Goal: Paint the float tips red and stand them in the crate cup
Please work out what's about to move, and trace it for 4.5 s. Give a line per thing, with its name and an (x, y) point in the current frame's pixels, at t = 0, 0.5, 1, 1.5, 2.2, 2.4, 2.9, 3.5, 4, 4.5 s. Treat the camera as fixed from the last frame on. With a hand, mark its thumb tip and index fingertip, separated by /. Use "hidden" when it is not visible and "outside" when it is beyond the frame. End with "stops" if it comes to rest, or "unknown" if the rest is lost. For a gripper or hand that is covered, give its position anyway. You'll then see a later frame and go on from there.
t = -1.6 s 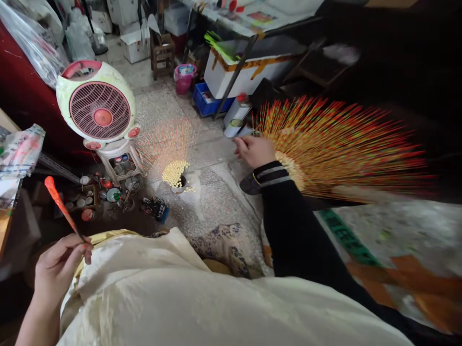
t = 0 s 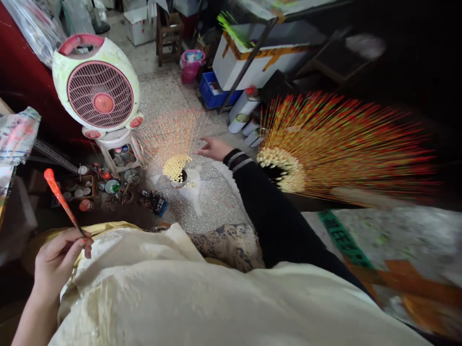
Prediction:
paintbrush with red-orange tip: (66, 207) (58, 209) (46, 218) (50, 216) (37, 232) (24, 239) outside outside outside outside
left hand: (86, 241)/(87, 238) (80, 243)/(82, 239) (72, 255)/(73, 249) (75, 253)/(75, 248) (56, 267)/(60, 263) (45, 273)/(51, 269) (9, 298)/(23, 293) outside outside outside
right hand: (196, 153)/(201, 140) (225, 138)/(207, 126) (284, 103)/(208, 118) (277, 124)/(242, 114) (144, 99)/(108, 143) (88, 117)/(72, 162) outside/(1, 206) outside outside outside

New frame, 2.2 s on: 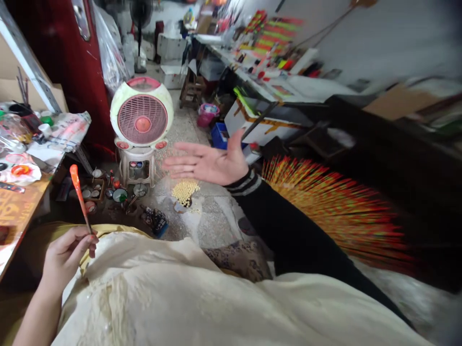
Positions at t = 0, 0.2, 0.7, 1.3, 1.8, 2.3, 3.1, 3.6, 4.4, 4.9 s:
paintbrush with red-orange tip: (82, 203) (69, 205) (31, 222) outside outside outside outside outside outside outside
left hand: (92, 238)/(92, 237) (81, 241)/(82, 241) (45, 256)/(52, 256) outside/(9, 273) outside outside unknown
right hand: (223, 123)/(172, 146) (181, 124)/(140, 152) (83, 153)/(69, 171) (25, 230)/(5, 235) outside outside outside outside (2, 303)/outside outside

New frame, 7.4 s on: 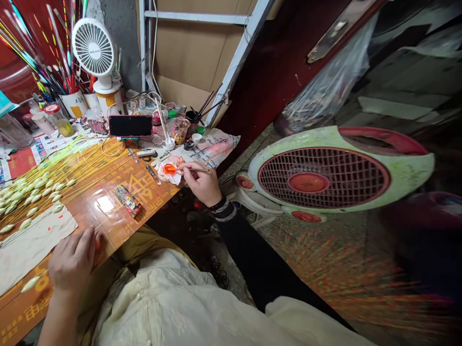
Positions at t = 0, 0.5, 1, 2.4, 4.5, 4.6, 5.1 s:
paintbrush with red-orange tip: (189, 168) (196, 168) (198, 169) (155, 218) (166, 231) (163, 222) (154, 218)
thin float with cream body and yellow tip: (31, 284) (31, 283) (34, 281) (30, 287) (23, 305) (24, 294) (29, 289)
left hand: (95, 235)/(93, 228) (94, 235)/(93, 227) (94, 234)/(94, 227) (93, 240)/(94, 231) (87, 246)/(91, 245) (89, 243)/(92, 240) (94, 239)/(95, 231)
right hand: (185, 169)/(179, 170) (195, 167)/(189, 170) (195, 166)/(187, 168) (155, 223)/(150, 214) (160, 229)/(157, 227) (162, 227)/(157, 224) (155, 223)/(149, 218)

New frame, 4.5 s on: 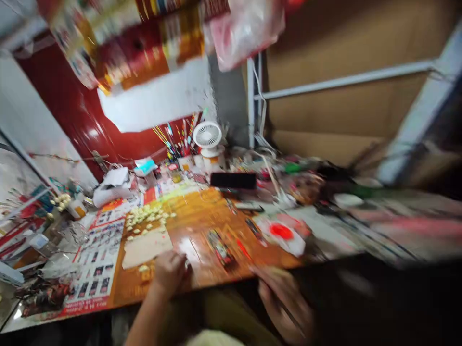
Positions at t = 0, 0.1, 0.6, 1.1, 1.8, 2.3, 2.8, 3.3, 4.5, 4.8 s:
paintbrush with red-orange tip: (266, 283) (264, 275) (254, 270) (251, 276) (238, 277) (237, 277) (241, 277) (229, 281) (229, 281) (220, 284)
thin float with cream body and yellow tip: (144, 268) (146, 261) stops
left hand: (181, 259)/(185, 260) (184, 257)/(186, 256) (188, 256)/(190, 251) (188, 257)/(190, 252) stops
right hand: (258, 279)/(252, 270) (262, 281)/(253, 270) (255, 278)/(246, 264) (251, 286)/(243, 270) (239, 284)/(231, 267) (238, 285)/(229, 268) (241, 286)/(234, 269) (231, 290)/(222, 272) (231, 290)/(221, 272) (225, 298)/(215, 279)

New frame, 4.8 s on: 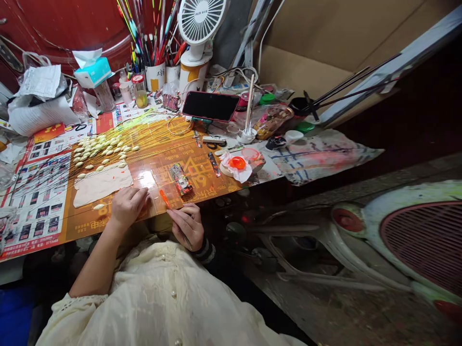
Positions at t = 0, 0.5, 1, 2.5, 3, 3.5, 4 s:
paintbrush with red-orange tip: (173, 213) (167, 212) (169, 211) (157, 215) (157, 218) (150, 218) (150, 218)
left hand: (147, 196)/(148, 191) (147, 197)/(149, 192) (147, 196)/(148, 192) (123, 207)/(125, 202) stops
right hand: (175, 222)/(170, 212) (170, 221)/(164, 209) (171, 220)/(167, 209) (162, 224)/(153, 215) (161, 228)/(152, 219) (155, 227)/(145, 220) (156, 228)/(146, 219)

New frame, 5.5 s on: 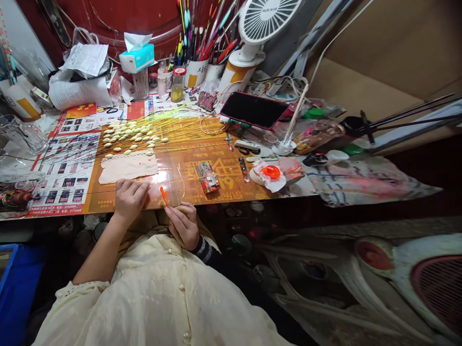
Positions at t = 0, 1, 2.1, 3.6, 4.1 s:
paintbrush with red-orange tip: (169, 209) (156, 207) (154, 210) (148, 209) (142, 209)
thin float with cream body and yellow tip: (120, 192) (111, 195) (110, 195) (106, 196) (105, 197)
left hand: (148, 190)/(151, 185) (136, 192)/(140, 186) (133, 192)/(136, 185) (130, 194)/(133, 184) (128, 194)/(132, 185)
right hand: (171, 219)/(166, 209) (159, 217)/(151, 208) (159, 221)/(150, 211) (154, 221)/(144, 212) (148, 220)/(137, 211)

